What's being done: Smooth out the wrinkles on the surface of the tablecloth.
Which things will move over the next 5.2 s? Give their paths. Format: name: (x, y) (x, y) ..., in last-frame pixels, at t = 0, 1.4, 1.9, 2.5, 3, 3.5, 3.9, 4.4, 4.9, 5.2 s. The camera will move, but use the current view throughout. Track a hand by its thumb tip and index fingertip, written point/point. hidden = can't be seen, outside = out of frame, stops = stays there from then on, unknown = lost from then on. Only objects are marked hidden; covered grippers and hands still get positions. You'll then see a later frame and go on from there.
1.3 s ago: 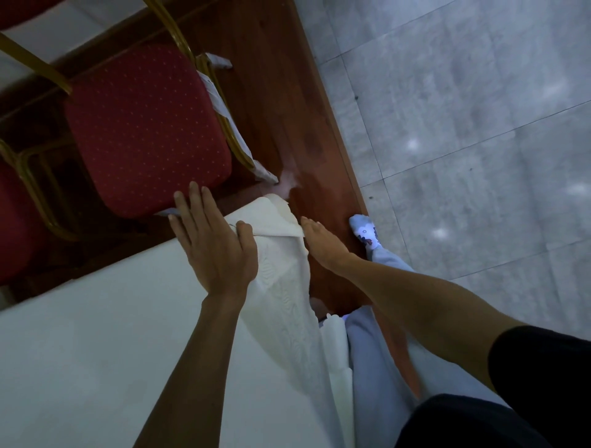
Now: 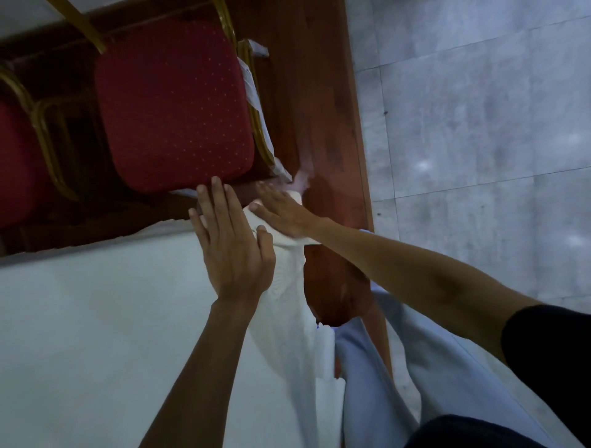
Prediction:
white tablecloth: (129, 337) outside outside outside outside outside outside outside outside outside
left hand: (253, 225)/(218, 186) outside outside outside outside outside outside outside outside outside
right hand: (257, 210)/(261, 191) (258, 416)/(240, 376) outside outside outside outside outside outside outside outside

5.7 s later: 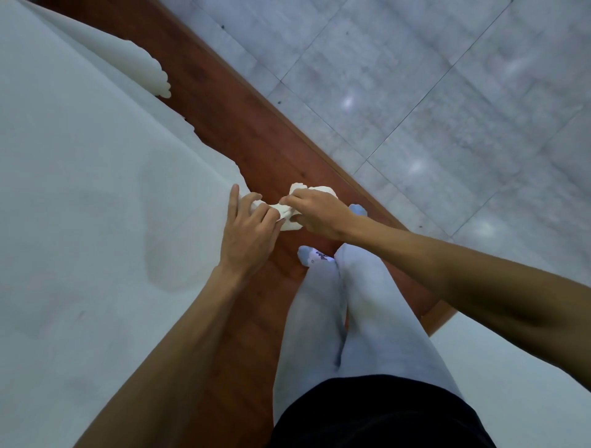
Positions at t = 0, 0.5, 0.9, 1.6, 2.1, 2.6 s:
white tablecloth: (92, 212) (99, 214) (101, 213) (125, 199) (136, 201) (137, 198)
left hand: (275, 215)/(268, 216) (275, 211)/(264, 211) (266, 204)/(223, 172) (259, 199)/(214, 176) (262, 205)/(214, 177) (262, 203)/(215, 176)
right hand: (299, 217)/(286, 205) (307, 206)/(289, 210) (281, 189)/(272, 190) (252, 203)/(249, 211) (244, 194)/(256, 192) (266, 207)/(267, 219)

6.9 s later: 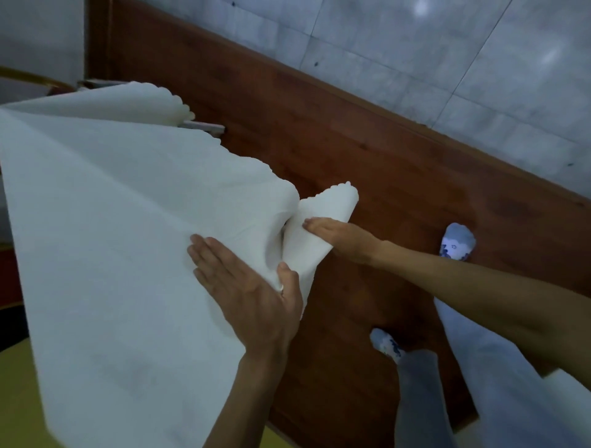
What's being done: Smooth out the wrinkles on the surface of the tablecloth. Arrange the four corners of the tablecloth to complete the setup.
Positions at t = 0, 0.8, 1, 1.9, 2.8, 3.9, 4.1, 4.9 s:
white tablecloth: (134, 268) (101, 362) (102, 370) (113, 402) outside (112, 406) (119, 399) (103, 400)
left hand: (274, 256)/(207, 240) (280, 253)/(213, 237) (275, 262)/(212, 241) (220, 387)/(187, 371) outside/(220, 437) (146, 411)/(136, 385) (110, 391)/(104, 367) (61, 395)/(52, 383)
right hand: (321, 242)/(307, 225) (313, 292)/(289, 241) (309, 291)/(268, 248) (232, 365)/(199, 321) outside/(209, 399) (144, 391)/(135, 357) (112, 369)/(106, 336) (56, 345)/(39, 325)

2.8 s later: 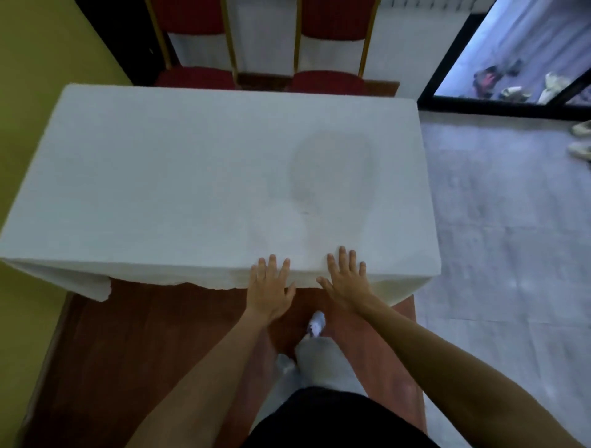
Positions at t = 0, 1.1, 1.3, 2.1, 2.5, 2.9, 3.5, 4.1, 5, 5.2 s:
white tablecloth: (231, 180) (227, 174) (227, 176) (206, 159) (201, 156) (187, 157) (179, 159) (196, 169) (192, 170) (169, 170)
left hand: (293, 289)/(283, 270) (274, 210)/(270, 193) (262, 176)/(260, 161) (175, 114)/(174, 101) (190, 103)/(190, 91) (93, 98)/(84, 93) (102, 114)/(98, 102) (184, 157)/(183, 142) (137, 238)/(137, 216) (79, 250)/(77, 224)
right hand: (321, 273)/(334, 254) (286, 204)/(297, 189) (278, 173)/(290, 161) (244, 115)/(253, 99) (201, 106)/(211, 94) (193, 109)/(210, 91) (175, 114)/(189, 96) (199, 150)/(212, 138) (176, 232)/(196, 213) (138, 242)/(170, 218)

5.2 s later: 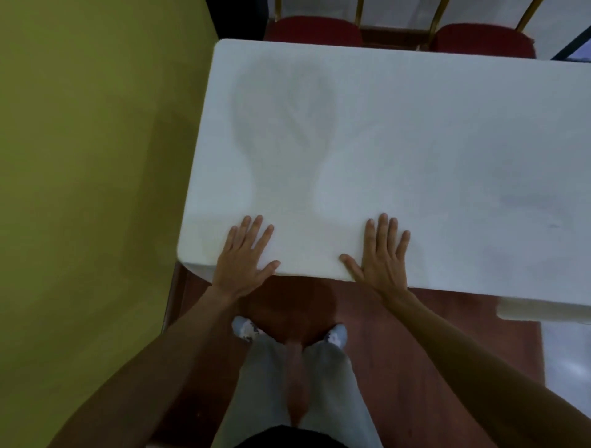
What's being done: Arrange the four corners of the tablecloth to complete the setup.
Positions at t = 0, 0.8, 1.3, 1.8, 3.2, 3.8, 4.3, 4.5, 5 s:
white tablecloth: (397, 166) (354, 167) (345, 159) (304, 148) (257, 179) (256, 196) (266, 192) (266, 192) (260, 172)
left hand: (276, 260)/(267, 227) (179, 220)/(169, 196) (240, 156)/(239, 134) (248, 74)/(245, 52) (188, 273)/(187, 261) (181, 262)/(169, 265) (191, 277)/(189, 273) (178, 282)/(176, 280) (171, 278)/(163, 281)
right hand: (345, 254)/(375, 224) (296, 235)/(323, 209) (287, 166)/(306, 146) (272, 78)/(284, 55) (197, 241)/(200, 204) stops

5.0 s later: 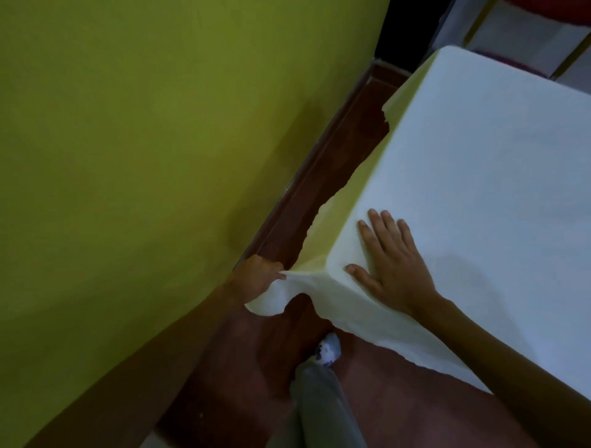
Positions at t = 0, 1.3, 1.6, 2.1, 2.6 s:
white tablecloth: (471, 212) (478, 208) (481, 215) (478, 214) (447, 193)
left hand: (279, 280)/(273, 280) (271, 275)/(273, 270) (268, 265)/(259, 265) (289, 229)/(299, 229) (318, 289)/(326, 254)
right hand: (350, 264)/(364, 221) (309, 271)/(354, 218) (308, 272)/(355, 218) (317, 254)/(358, 218) (319, 250)/(360, 218)

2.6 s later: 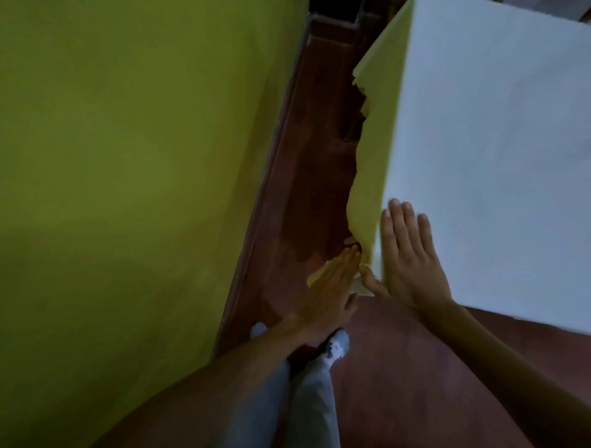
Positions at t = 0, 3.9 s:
white tablecloth: (485, 162) (430, 156)

